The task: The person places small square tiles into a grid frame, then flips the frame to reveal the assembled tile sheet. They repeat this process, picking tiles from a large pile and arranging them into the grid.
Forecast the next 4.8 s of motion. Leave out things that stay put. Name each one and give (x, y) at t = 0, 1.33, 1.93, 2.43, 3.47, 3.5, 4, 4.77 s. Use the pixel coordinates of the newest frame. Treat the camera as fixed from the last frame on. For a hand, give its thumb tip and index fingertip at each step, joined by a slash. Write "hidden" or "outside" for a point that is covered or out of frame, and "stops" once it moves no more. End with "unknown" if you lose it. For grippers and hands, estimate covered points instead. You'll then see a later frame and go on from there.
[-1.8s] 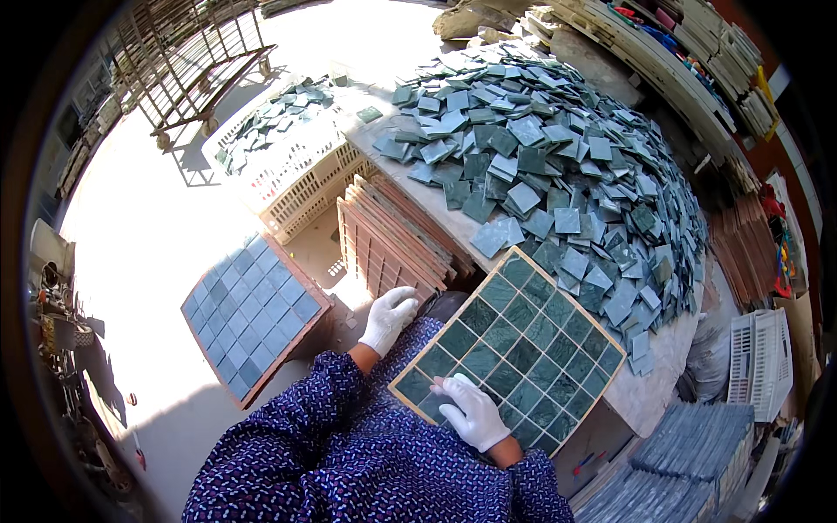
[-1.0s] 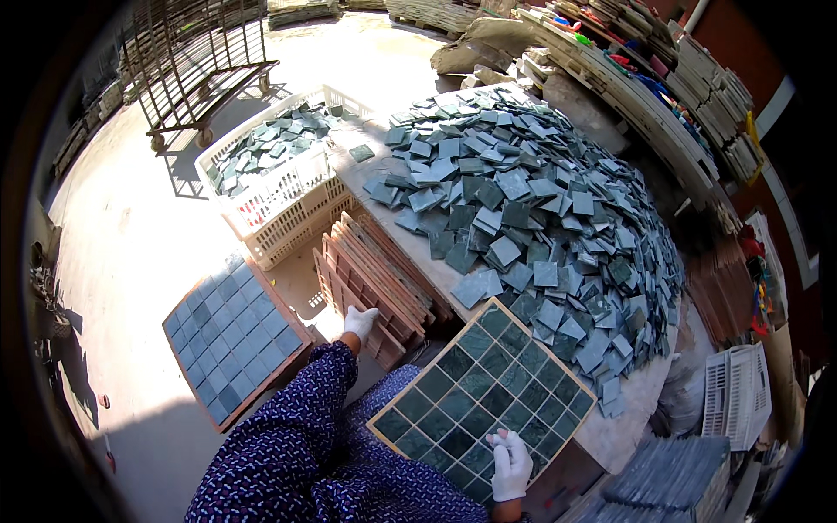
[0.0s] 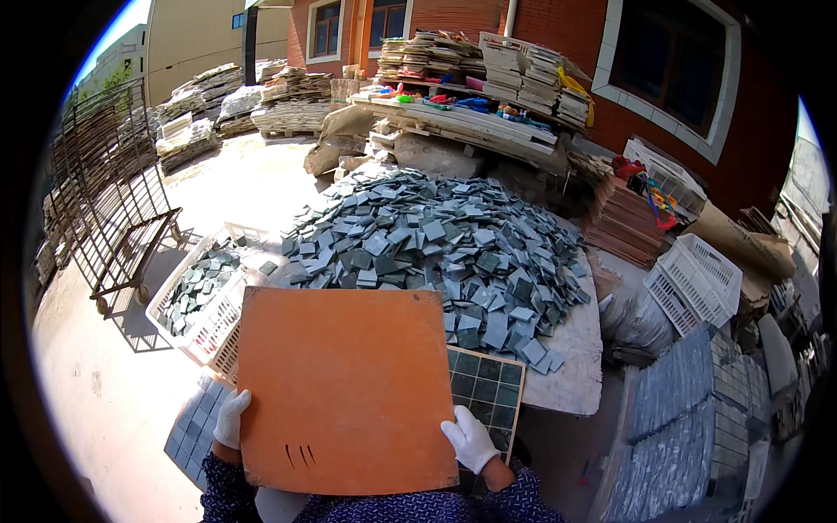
yellow grid frame: (479, 399) hidden hidden (460, 409) (445, 420) (445, 419) (446, 419) (482, 300)
orange-brown backing tray: (347, 390) (442, 424) (443, 422) (433, 498) hidden hidden hidden (447, 422)
left hand: (245, 392)/(266, 376) (383, 395)/(391, 396) (391, 384)/(398, 384) (373, 392)/(389, 372) (416, 356)/(421, 341) (414, 358)/(419, 343) (383, 420)/(384, 393) (373, 279)/(391, 261)
right hand: (442, 424)/(445, 413) (511, 434)/(510, 437) (512, 428)/(510, 422) (562, 408)/(560, 398) (517, 379)/(519, 370) (516, 381)/(518, 371) (500, 453)/(513, 430) (589, 336)/(577, 316)

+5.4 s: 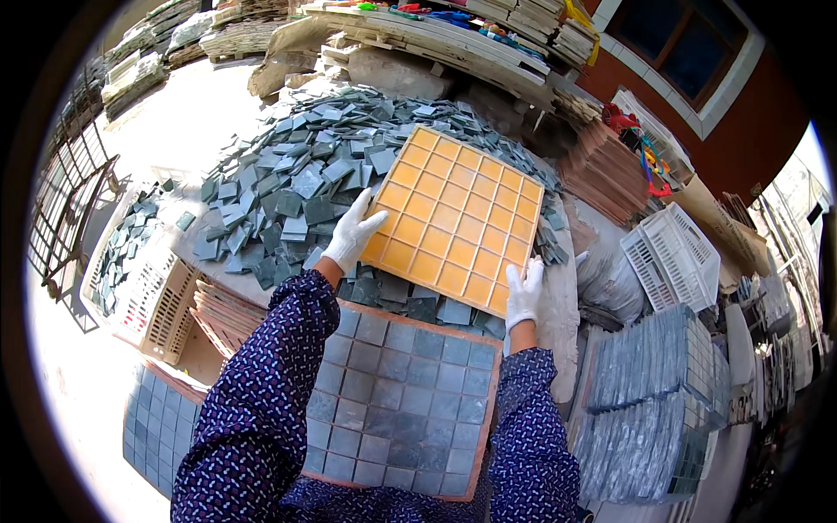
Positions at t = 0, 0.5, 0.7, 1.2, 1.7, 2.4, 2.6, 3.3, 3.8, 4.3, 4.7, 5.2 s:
orange-brown backing tray: (396, 399) (392, 402) (393, 402) (390, 400) (396, 392) (400, 396) (398, 393) (395, 394) (300, 379) (184, 449) (181, 440) (179, 433)
sheet of arranged green-gray tiles: (396, 399) (392, 402) (393, 402) (390, 400) (396, 393) (400, 397) (397, 394) (394, 396) (297, 382) (181, 451) (177, 442) (175, 434)
left hand: (386, 211)/(371, 186) (399, 355)/(398, 307) (388, 368)/(384, 316) (367, 390)/(359, 342) (295, 434)/(291, 402) (371, 485)/(373, 439) (409, 483)/(422, 442) (314, 383)/(319, 389) (214, 426)/(238, 415) (162, 509)/(169, 493) (154, 494)/(162, 482) (157, 481)/(172, 496)
right hand: (510, 262)/(532, 252) (429, 401)/(434, 361) (478, 359)/(484, 328) (445, 369)/(464, 336) (329, 461)/(323, 416) (443, 459)/(466, 423) (433, 476)/(470, 443) (478, 450)/(475, 457) (398, 387)/(403, 385) (317, 411)/(314, 393) stops

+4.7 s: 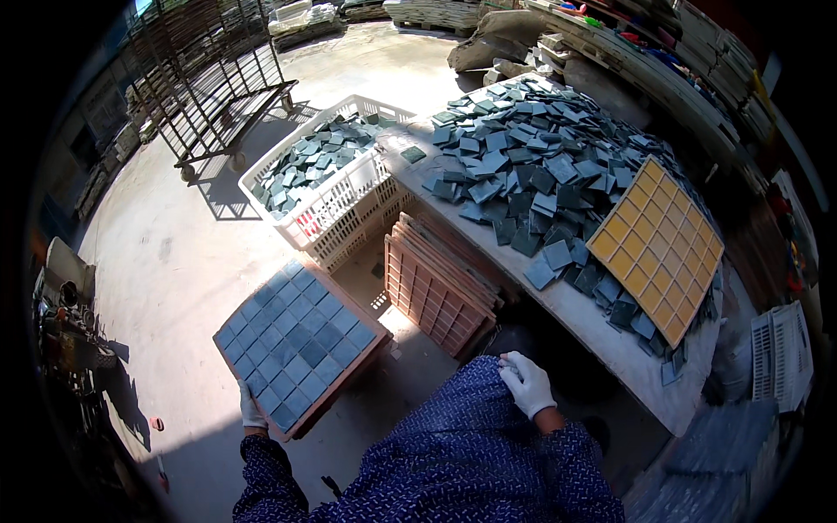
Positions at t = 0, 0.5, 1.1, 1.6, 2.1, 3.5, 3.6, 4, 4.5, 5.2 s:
yellow grid frame: (657, 248) (657, 248) (657, 248) (662, 254) (662, 264) (566, 389) stops
bunch of loose green-gray tiles: hidden hidden hidden hidden hidden (650, 303) (651, 304) (653, 316) (637, 315) (607, 353)
left hand: (240, 378)/(255, 371) (247, 367)/(252, 386) (326, 342)/(319, 339) (454, 383)/(452, 371) (494, 316)/(513, 323) (651, 273)/(670, 230) (653, 280)/(668, 241) (674, 287)/(677, 257) (648, 266)/(646, 251) (561, 395)/(584, 372)
right hand: (502, 371)/(504, 356) (499, 373)/(505, 357) (618, 314)/(615, 304) (667, 325)/(646, 321) (678, 341)/(678, 331) (695, 311)/(699, 314) (696, 308)/(696, 310) (684, 299)/(692, 301) (664, 288)/(677, 282) (568, 411)/(589, 381)

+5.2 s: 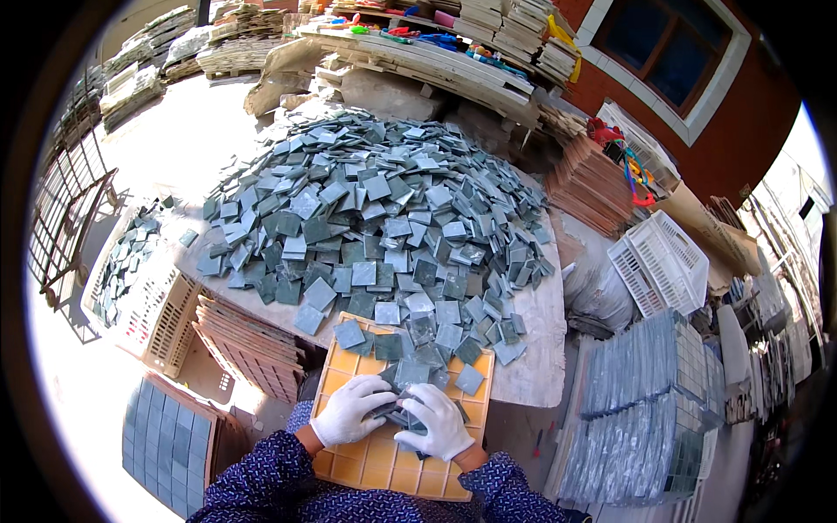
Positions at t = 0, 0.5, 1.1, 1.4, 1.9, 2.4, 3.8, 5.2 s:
dark square stone tile: hidden (361, 433) (360, 435) (317, 446) (316, 447) (310, 463) (324, 462) hidden
green square stone tile: hidden hidden hidden (461, 450) (460, 431) (462, 497) (457, 484) (457, 484)
green square stone tile: hidden (450, 470) (450, 470) (450, 470) (450, 470) (450, 470) (447, 459) (432, 481)
gray-backed square stone tile: hidden (408, 473) (408, 473) (408, 473) (408, 473) (408, 473) (408, 473) (350, 467)
left hand: (385, 422)/(395, 393) (403, 371)/(406, 334) (358, 453)/(354, 420) (319, 460)/(315, 430) (308, 463)/(308, 429) (302, 479)/(302, 449) (314, 467)/(325, 449) (345, 482)/(349, 458)
right hand: (399, 435)/(403, 401) (418, 362)/(424, 327) (422, 459)/(432, 442) (472, 444)/(477, 437) (459, 445)/(477, 422) (464, 506)/(471, 485) (445, 479)/(457, 451) (431, 494)/(434, 479)

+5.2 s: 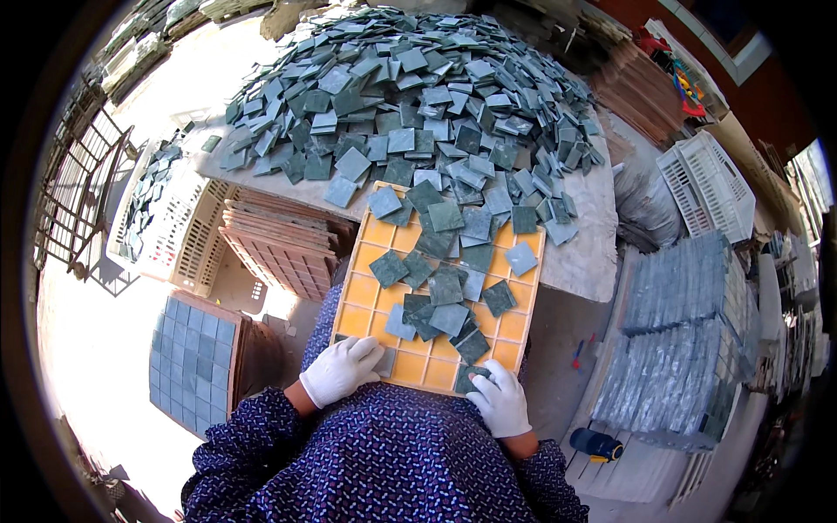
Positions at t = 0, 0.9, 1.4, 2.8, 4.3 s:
green square stone tile: (471, 344) (449, 377) (441, 373) hidden hidden
green square stone tile: (417, 309) (417, 309) (420, 308) (359, 319) (354, 320)
left hand: (375, 381)/(381, 351) (377, 376)/(381, 349) (416, 350)/(420, 297) (357, 336)/(366, 301) (350, 335)/(360, 300)
right hand: (469, 396)/(473, 377) (453, 393)/(455, 362) (442, 384)/(452, 353) (390, 376)/(393, 349) (402, 326)/(402, 310)

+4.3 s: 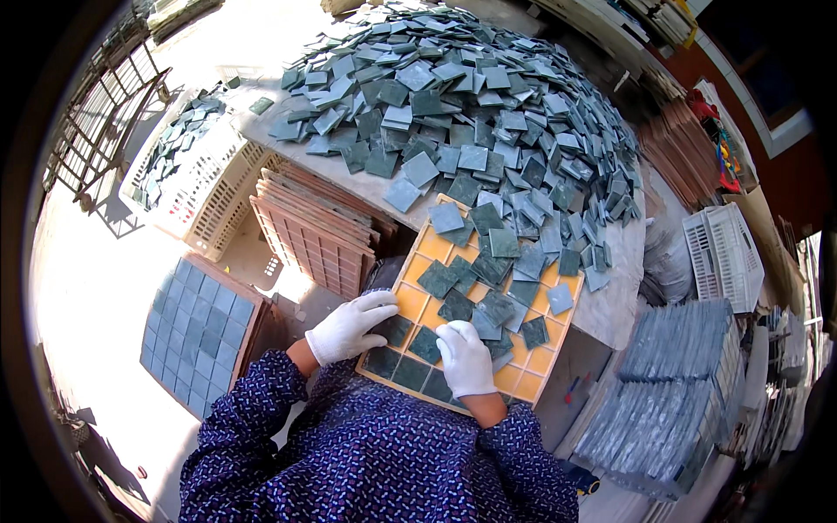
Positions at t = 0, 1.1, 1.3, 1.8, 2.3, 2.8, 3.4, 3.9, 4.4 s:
green square stone tile: (455, 307) (457, 314) (456, 337) (450, 357) (451, 358) hidden hidden hidden hidden
gray-green square stone tile: hidden (496, 349) (493, 359) (489, 362) (481, 369) stops
green square stone tile: hidden hidden (556, 340) (556, 340) (556, 340) (556, 340) (560, 349) (541, 368) (520, 377)
gray-backed square stone tile: hidden hidden hidden hidden hidden hidden (513, 378) (530, 379) (517, 384)
left hand: (382, 341)/(401, 309) (441, 324)/(462, 299) (440, 348)/(459, 321) (436, 370)/(452, 344) (434, 371)/(452, 346) (455, 371)/(469, 344) (493, 355)/(503, 335) (494, 368)/(503, 352) (478, 392)/(497, 367)
right hand: (437, 342)/(439, 327) (502, 347)/(514, 329) (497, 359)/(507, 347) (484, 373)/(493, 360) (474, 388)/(486, 369) (497, 365)/(510, 340) (525, 374)/(527, 364) (536, 392)/(542, 383) (519, 399)/(523, 387)

